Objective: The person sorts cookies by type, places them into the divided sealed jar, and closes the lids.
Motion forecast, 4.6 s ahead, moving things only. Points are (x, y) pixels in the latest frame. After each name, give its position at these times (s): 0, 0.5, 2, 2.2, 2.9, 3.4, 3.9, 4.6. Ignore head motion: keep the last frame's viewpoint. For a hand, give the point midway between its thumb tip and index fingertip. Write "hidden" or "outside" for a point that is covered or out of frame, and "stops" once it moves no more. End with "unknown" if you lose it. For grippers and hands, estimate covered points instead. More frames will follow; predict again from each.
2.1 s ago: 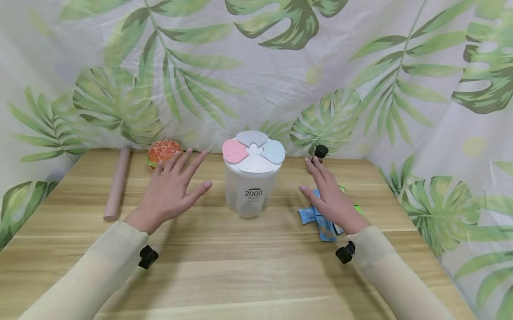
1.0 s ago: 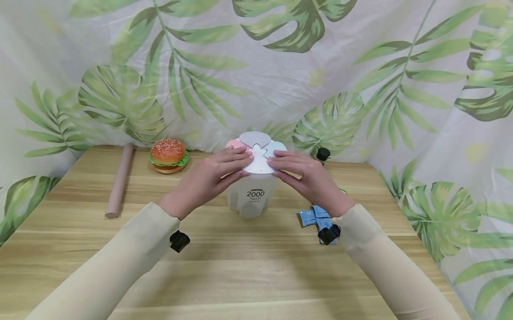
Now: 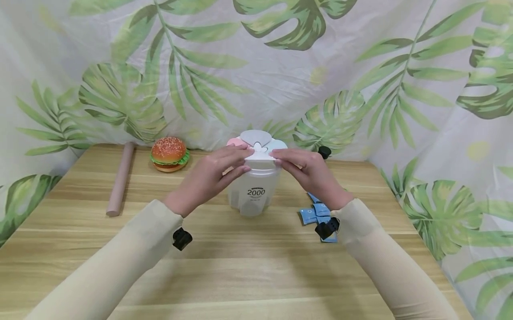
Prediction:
white flip lid of the jar: (261, 156) (261, 148) stops
blue cookie packet: (313, 196) (313, 196) (313, 196) (313, 196) (317, 193) (320, 193) (313, 178) (294, 149)
left hand: (242, 163) (241, 156) stops
right hand: (265, 160) (264, 149) (293, 174) (302, 186) (303, 192) (306, 190) (302, 171) (291, 144)

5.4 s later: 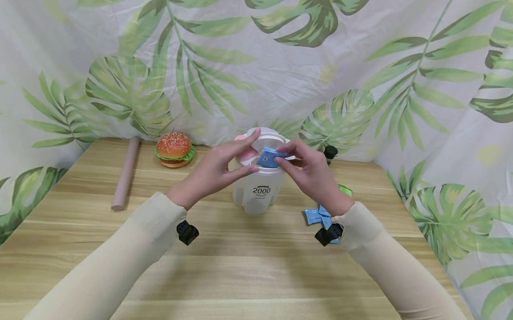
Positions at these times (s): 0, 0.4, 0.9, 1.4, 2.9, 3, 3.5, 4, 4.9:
blue cookie packet: (271, 158) (267, 167) (255, 204) stops
blue cookie packet: (325, 211) (325, 211) (325, 211) (325, 211) (327, 205) (328, 204) (330, 194) (320, 166) (276, 152)
right hand: (268, 157) (264, 167) (264, 169) (284, 166) (315, 201) (315, 201) (315, 189) (310, 160) (277, 151)

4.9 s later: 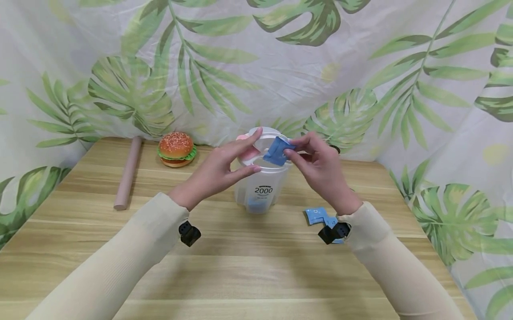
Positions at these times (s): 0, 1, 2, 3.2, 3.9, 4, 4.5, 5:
blue cookie packet: (278, 152) (257, 202) stops
blue cookie packet: (316, 216) (316, 216) (316, 216) (316, 210) (322, 183) (323, 177) (307, 155) (275, 153)
right hand: (279, 151) (264, 171) (295, 191) (302, 208) (312, 176) (313, 172) (305, 152) (274, 150)

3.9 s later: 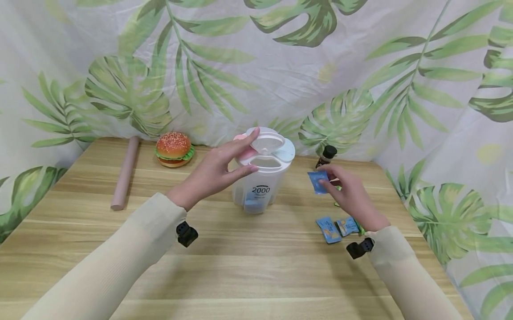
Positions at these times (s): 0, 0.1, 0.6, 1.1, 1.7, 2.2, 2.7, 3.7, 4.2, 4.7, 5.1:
blue cookie packet: (319, 182) (320, 177) (304, 155) (271, 152) (265, 163) (258, 192) (258, 192) hidden hidden hidden hidden
blue and orange cookie packet: (347, 227) (347, 227) (347, 227) (347, 227) (347, 227) (347, 227) (347, 227) (347, 227) (345, 226) (345, 222) (343, 213)
right hand: (309, 176) (311, 171) (302, 151) (271, 150) (261, 165) (260, 171) (261, 170) (320, 210) (331, 224) (329, 220) (331, 212)

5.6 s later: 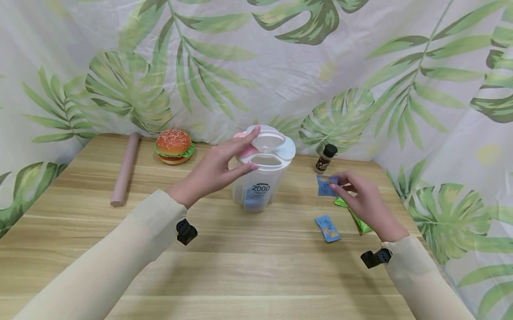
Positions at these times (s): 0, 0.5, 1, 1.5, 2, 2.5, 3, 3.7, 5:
blue and orange cookie packet: (328, 185) (302, 155) (276, 152) (264, 163) (259, 192) (259, 192) hidden hidden hidden
blue and orange cookie packet: (327, 228) (327, 228) (327, 228) (327, 228) (327, 228) (327, 228) (327, 228) (326, 227) (300, 154)
right hand: (320, 184) (300, 154) (273, 150) (262, 164) (261, 169) (265, 165) (297, 180) (312, 222) (298, 151)

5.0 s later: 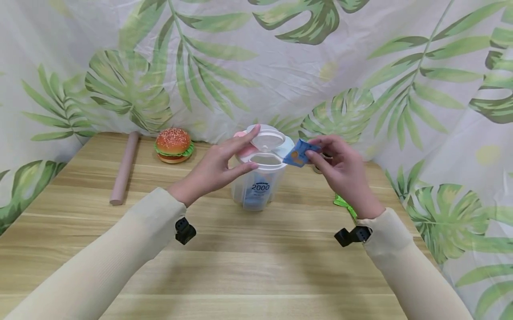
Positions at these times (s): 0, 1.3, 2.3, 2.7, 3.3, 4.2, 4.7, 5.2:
white flip lid of the jar: (268, 140) (268, 140) (268, 140) (268, 140) (267, 140) (267, 148) (266, 156) (265, 157)
blue and orange cookie packet: (300, 154) (265, 161) (257, 190) stops
left hand: (248, 148) (247, 148) (248, 148) (248, 148) (249, 150) (250, 151) (249, 159) (249, 160)
right hand: (298, 150) (262, 162) (260, 166) (266, 157) (270, 136) (268, 155) (267, 163) (267, 165)

